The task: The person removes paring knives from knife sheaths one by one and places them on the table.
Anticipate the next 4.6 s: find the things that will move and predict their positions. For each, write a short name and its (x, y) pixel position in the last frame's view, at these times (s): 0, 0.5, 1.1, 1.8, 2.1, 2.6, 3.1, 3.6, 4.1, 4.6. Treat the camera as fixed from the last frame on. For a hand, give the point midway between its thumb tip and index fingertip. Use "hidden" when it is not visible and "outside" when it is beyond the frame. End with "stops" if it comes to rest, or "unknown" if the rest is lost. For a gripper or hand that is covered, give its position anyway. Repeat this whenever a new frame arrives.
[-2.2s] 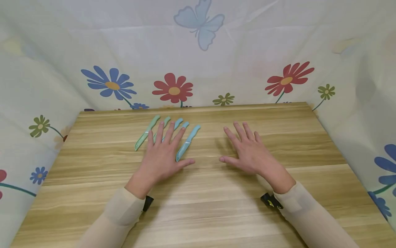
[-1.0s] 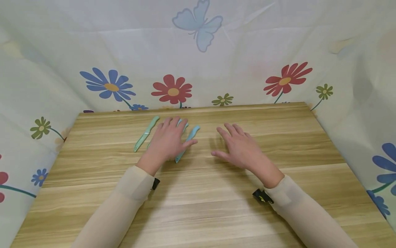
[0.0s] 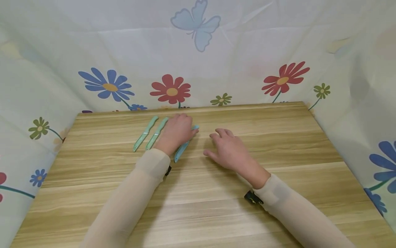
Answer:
blue-handled paring knife with white blade: (193, 131) (189, 139) (189, 142) (195, 141) (198, 142) (201, 143) (204, 140) (206, 132) (207, 130) (208, 129)
blue knife sheath: (180, 152) (182, 150) (185, 155) (198, 151) (201, 152) (206, 151) (210, 148) (215, 140) (218, 134) (219, 131)
left hand: (189, 130) (192, 129) (190, 128) (187, 127) (188, 129) (188, 130) (190, 126) (189, 118) (187, 119) (184, 124)
right hand: (204, 143) (203, 145) (202, 146) (200, 154) (200, 157) (203, 156) (207, 153) (213, 143) (216, 136) (217, 132)

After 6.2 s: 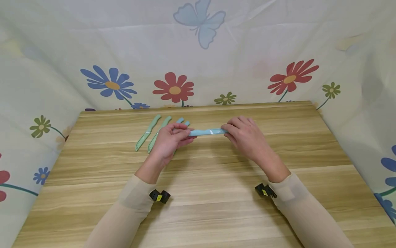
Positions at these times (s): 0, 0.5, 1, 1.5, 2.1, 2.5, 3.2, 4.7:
blue-handled paring knife with white blade: (208, 132) (208, 132) (207, 132) (205, 133) (204, 134) (204, 134) (205, 136) (203, 140)
blue knife sheath: (220, 131) (220, 131) (219, 131) (217, 133) (216, 133) (216, 134) (214, 136) (213, 140)
left hand: (185, 129) (189, 125) (195, 130) (197, 134) (195, 134) (194, 134) (196, 135) (195, 140)
right hand: (218, 132) (218, 132) (218, 132) (215, 133) (215, 134) (214, 134) (209, 135) (209, 142)

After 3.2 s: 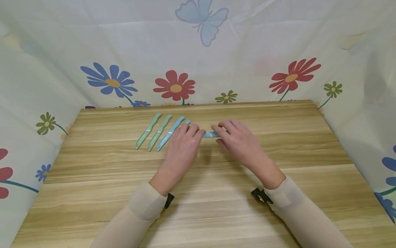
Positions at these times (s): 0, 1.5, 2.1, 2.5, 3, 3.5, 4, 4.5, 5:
left hand: (197, 134) (196, 139) (196, 139) (195, 139) (194, 139) stops

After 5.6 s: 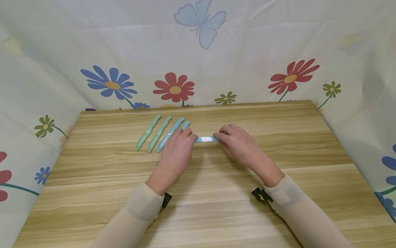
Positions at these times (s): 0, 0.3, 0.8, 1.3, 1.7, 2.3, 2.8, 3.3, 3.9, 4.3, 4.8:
blue knife sheath: (215, 139) (216, 139) (216, 139) (217, 139) (218, 139) (219, 138) (219, 137) (220, 136) (222, 134) (224, 132) (230, 132)
right hand: (212, 139) (212, 139) (213, 139) (213, 139) (213, 139) (214, 138) (215, 137) (217, 136) (220, 134) (221, 133) (227, 133)

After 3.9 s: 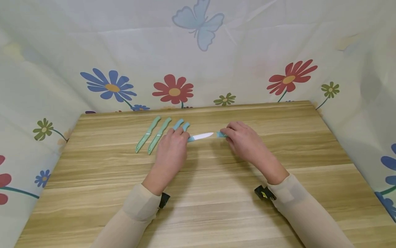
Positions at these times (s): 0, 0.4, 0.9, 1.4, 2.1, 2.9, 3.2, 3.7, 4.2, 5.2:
blue-handled paring knife with white blade: (194, 138) (194, 137) (200, 137) (212, 140) (232, 142) (238, 144) (241, 143) (243, 143) (245, 144) (246, 146)
blue knife sheath: (222, 135) (223, 133) (229, 134) (240, 138) (253, 139) (252, 142) (252, 141) (252, 144) (252, 146) (251, 149)
left hand: (182, 139) (182, 139) (189, 140) (199, 142) (217, 145) (227, 148) (229, 149) (232, 149) (234, 149) (235, 150)
right hand: (219, 135) (220, 134) (226, 134) (235, 137) (246, 138) (247, 142) (249, 142) (249, 146) (247, 150) (245, 151)

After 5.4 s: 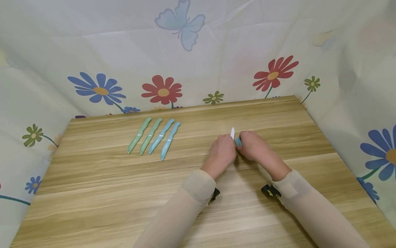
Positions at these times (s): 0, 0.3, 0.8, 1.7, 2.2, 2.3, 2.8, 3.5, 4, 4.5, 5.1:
left hand: (226, 147) (226, 148) (225, 146) (215, 138) (205, 140) (203, 141) (192, 138) (176, 128) (174, 125) stops
right hand: (235, 146) (235, 146) (234, 139) (228, 135) (220, 136) (219, 136) (210, 138) (200, 143) (196, 145) stops

